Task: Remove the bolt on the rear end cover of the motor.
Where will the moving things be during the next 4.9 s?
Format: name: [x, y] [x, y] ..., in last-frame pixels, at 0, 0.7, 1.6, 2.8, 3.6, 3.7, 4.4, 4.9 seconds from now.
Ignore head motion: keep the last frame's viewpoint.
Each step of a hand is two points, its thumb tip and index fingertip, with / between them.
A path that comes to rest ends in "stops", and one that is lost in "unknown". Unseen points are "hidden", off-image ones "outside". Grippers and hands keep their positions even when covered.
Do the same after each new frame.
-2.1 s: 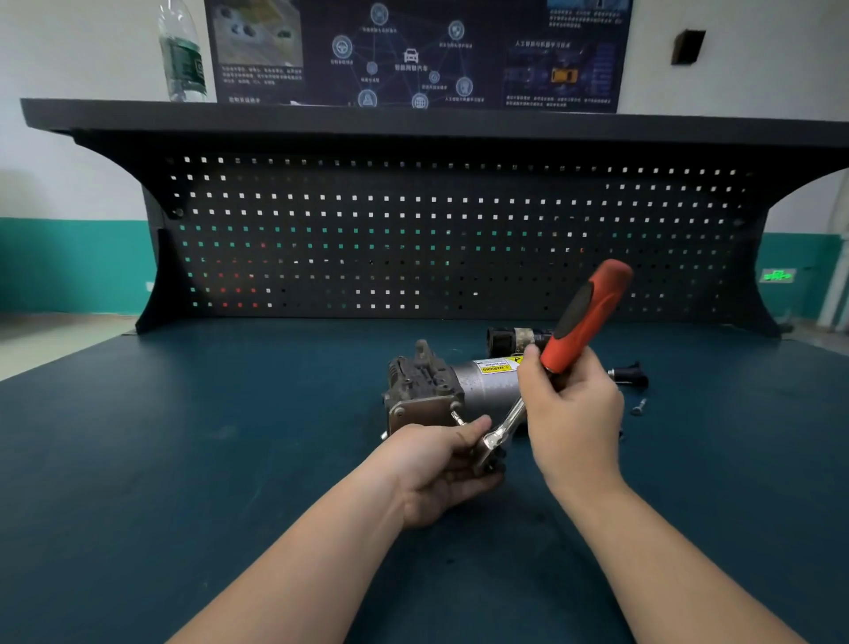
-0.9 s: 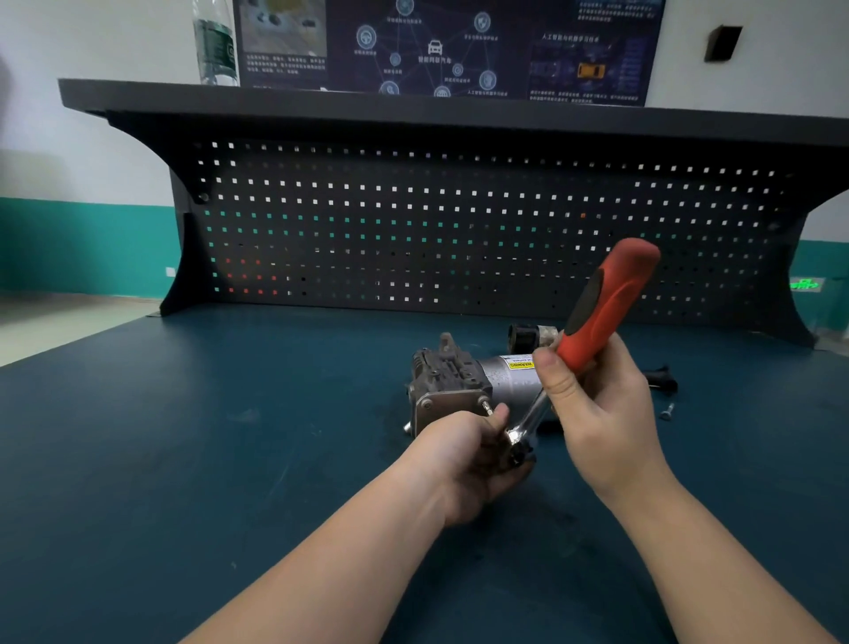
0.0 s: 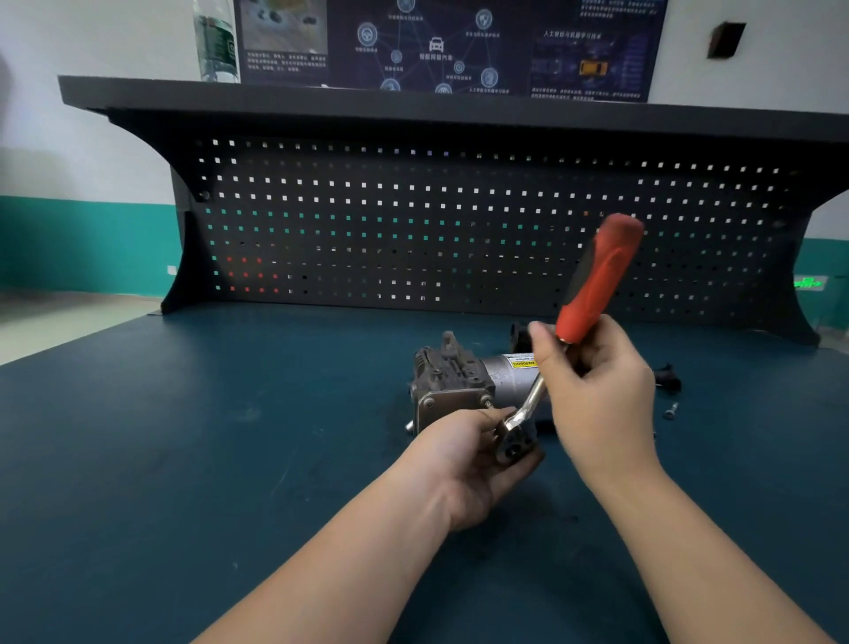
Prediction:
ratchet wrench with red and black handle: [565, 343] [598, 358] [602, 361] [578, 360] [604, 370] [584, 426] [600, 387] [603, 384]
right hand: [537, 322]/[552, 349] [574, 328]/[579, 351] [583, 329]/[585, 348] [547, 337]/[555, 337] [581, 345]/[583, 349] [572, 401]/[582, 403] [581, 366]/[591, 382] [579, 371]/[584, 383]

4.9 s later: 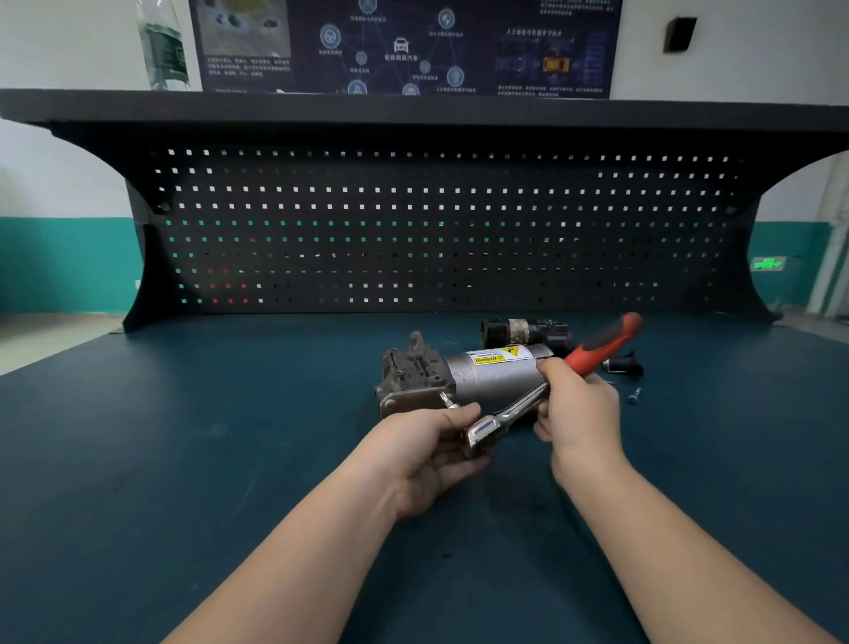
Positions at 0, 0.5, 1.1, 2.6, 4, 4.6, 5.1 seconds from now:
ratchet wrench with red and black handle: [560, 376] [559, 368] [513, 348] [602, 348] [580, 329] [608, 366] [597, 385]
silver motor with gray housing and yellow label: [456, 377] [456, 377] [456, 377] [480, 385] stops
small silver bolt: [444, 396] [447, 398] [437, 399] [497, 404] [493, 401] stops
left hand: [486, 417]/[486, 423] [490, 422]/[492, 431] [464, 412]/[475, 413] [440, 386]/[450, 399] [537, 418]/[551, 429] stops
right hand: [538, 364]/[543, 376] [537, 356]/[535, 373] [473, 337]/[493, 354] [591, 323]/[578, 351] [545, 292]/[578, 332] [592, 332]/[595, 366] [578, 358]/[595, 384]

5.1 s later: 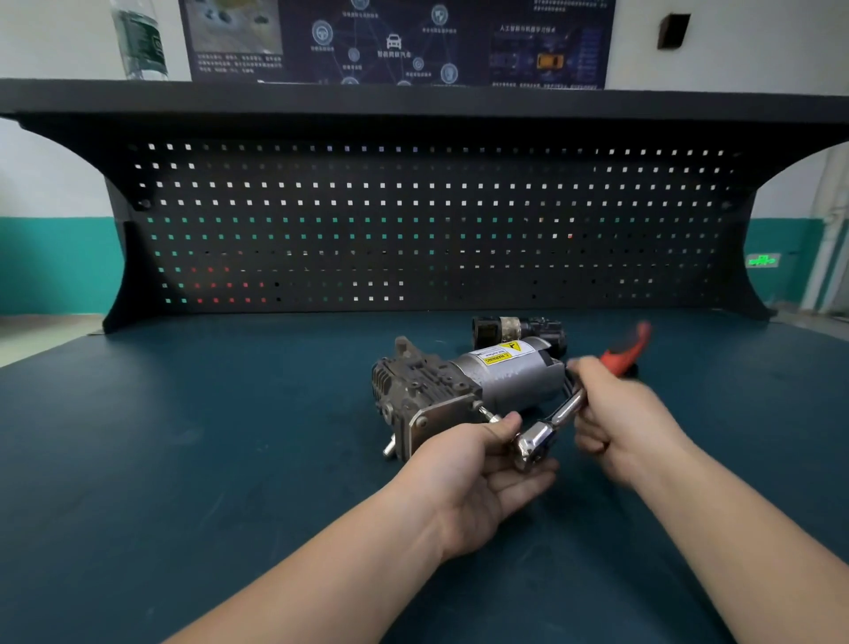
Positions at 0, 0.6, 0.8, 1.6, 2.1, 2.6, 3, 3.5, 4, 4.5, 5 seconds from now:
ratchet wrench with red and black handle: [590, 386] [595, 366] [580, 341] [579, 411] [591, 383] [597, 349] [590, 344] [598, 345] [583, 397] [584, 402] [587, 391]
right hand: [570, 357]/[589, 385] [576, 330]/[586, 370] [553, 305]/[566, 355] [569, 373]/[577, 404] [581, 345]/[583, 383] [576, 307]/[573, 359] [568, 310]/[556, 353] [575, 308]/[583, 362] [572, 363]/[583, 392] [572, 368]/[579, 397] [575, 359]/[581, 393]

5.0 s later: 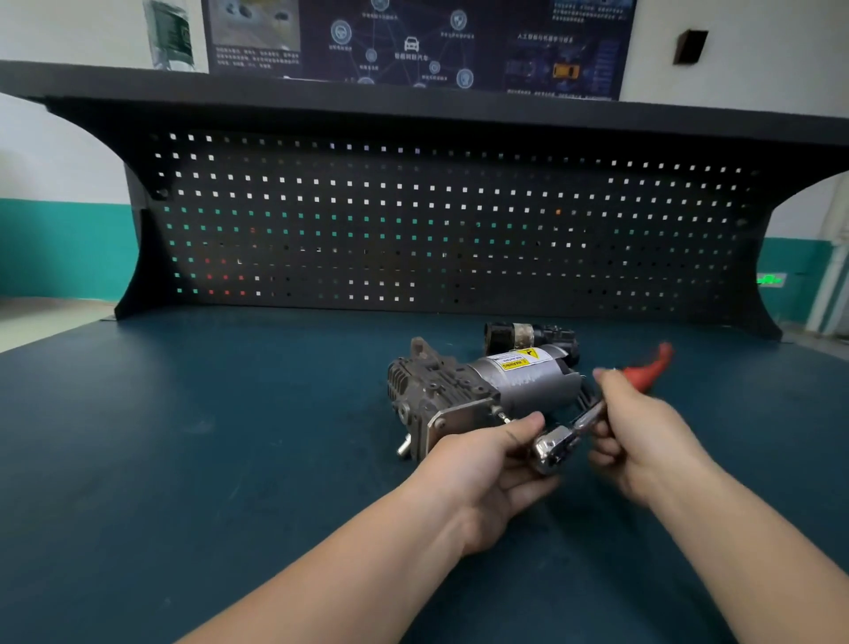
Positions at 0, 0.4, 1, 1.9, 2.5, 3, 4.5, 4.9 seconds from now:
ratchet wrench with red and black handle: [608, 401] [613, 361] [623, 357] [628, 360] [632, 356] [601, 418] [589, 407] [675, 408]
left hand: [552, 424]/[553, 434] [551, 427]/[555, 442] [550, 424]/[557, 448] [552, 416]/[565, 456] [559, 422]/[572, 462] [547, 419]/[574, 454] [516, 358]/[531, 412] [432, 325]/[454, 349]
right hand: [594, 369]/[600, 403] [585, 328]/[589, 380] [603, 319]/[585, 366] [612, 323]/[607, 370] [611, 319]/[609, 368] [587, 380]/[595, 411] [520, 387]/[532, 413] [624, 404]/[636, 403]

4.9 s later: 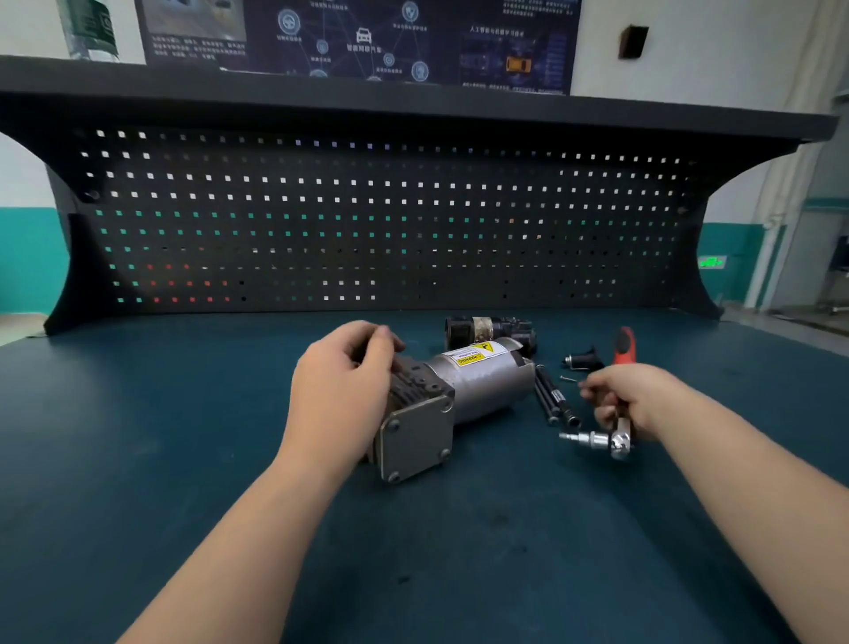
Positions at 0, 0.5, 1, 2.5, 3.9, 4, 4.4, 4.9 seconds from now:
ratchet wrench with red and black handle: [624, 392] [613, 402] [627, 353] [519, 359] [516, 396] [517, 394] [504, 370] [497, 328]
silver motor with gray housing and yellow label: [440, 389] [441, 388] [430, 380] [413, 385] stops
left hand: [382, 326]/[405, 349] [439, 405]/[464, 367] [437, 404]/[451, 366] [454, 429]/[471, 436] [459, 434]/[455, 454] [451, 435]/[422, 453] [405, 429]/[419, 402] [404, 429]/[415, 401]
right hand: [578, 391]/[588, 390] [576, 405]/[585, 404] [602, 304]/[617, 338] [491, 312]/[498, 359] [492, 357]/[493, 390] [491, 353]/[492, 390] [483, 345]/[488, 356] [474, 303]/[476, 332]

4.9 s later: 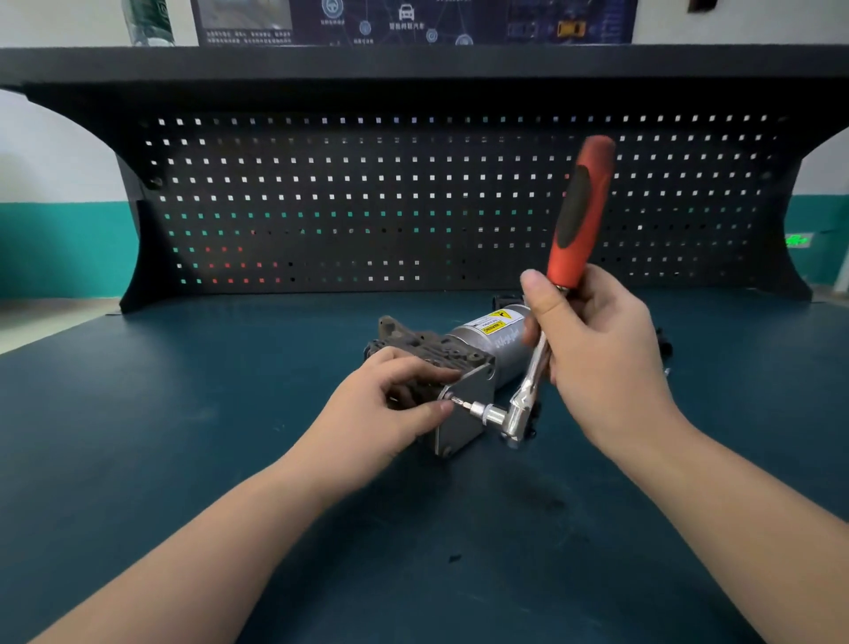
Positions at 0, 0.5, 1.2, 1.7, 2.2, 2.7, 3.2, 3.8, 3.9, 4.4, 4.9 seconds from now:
ratchet wrench with red and black handle: [558, 295] [558, 303] [555, 314] [574, 329] [573, 336] [579, 327] [584, 351] [574, 407] [582, 391] [566, 381] [572, 308]
left hand: [454, 404]/[465, 375] [447, 398]/[466, 373] [432, 421]/[424, 376] [444, 418]/[434, 390] [468, 425]/[451, 397] [484, 421]/[453, 396] [473, 416]/[453, 389] [465, 418]/[455, 391] [465, 415]/[460, 387] [513, 402]/[520, 412] [505, 409]/[522, 424]
right hand: [533, 268]/[534, 301] [534, 271]/[531, 310] [534, 282]/[528, 320] [578, 279]/[548, 327] [568, 285]/[549, 338] [576, 276]/[553, 325] [586, 299]/[563, 338] [567, 362]/[549, 357] [576, 348]/[558, 367] [548, 336]/[543, 359] [524, 271]/[547, 258]

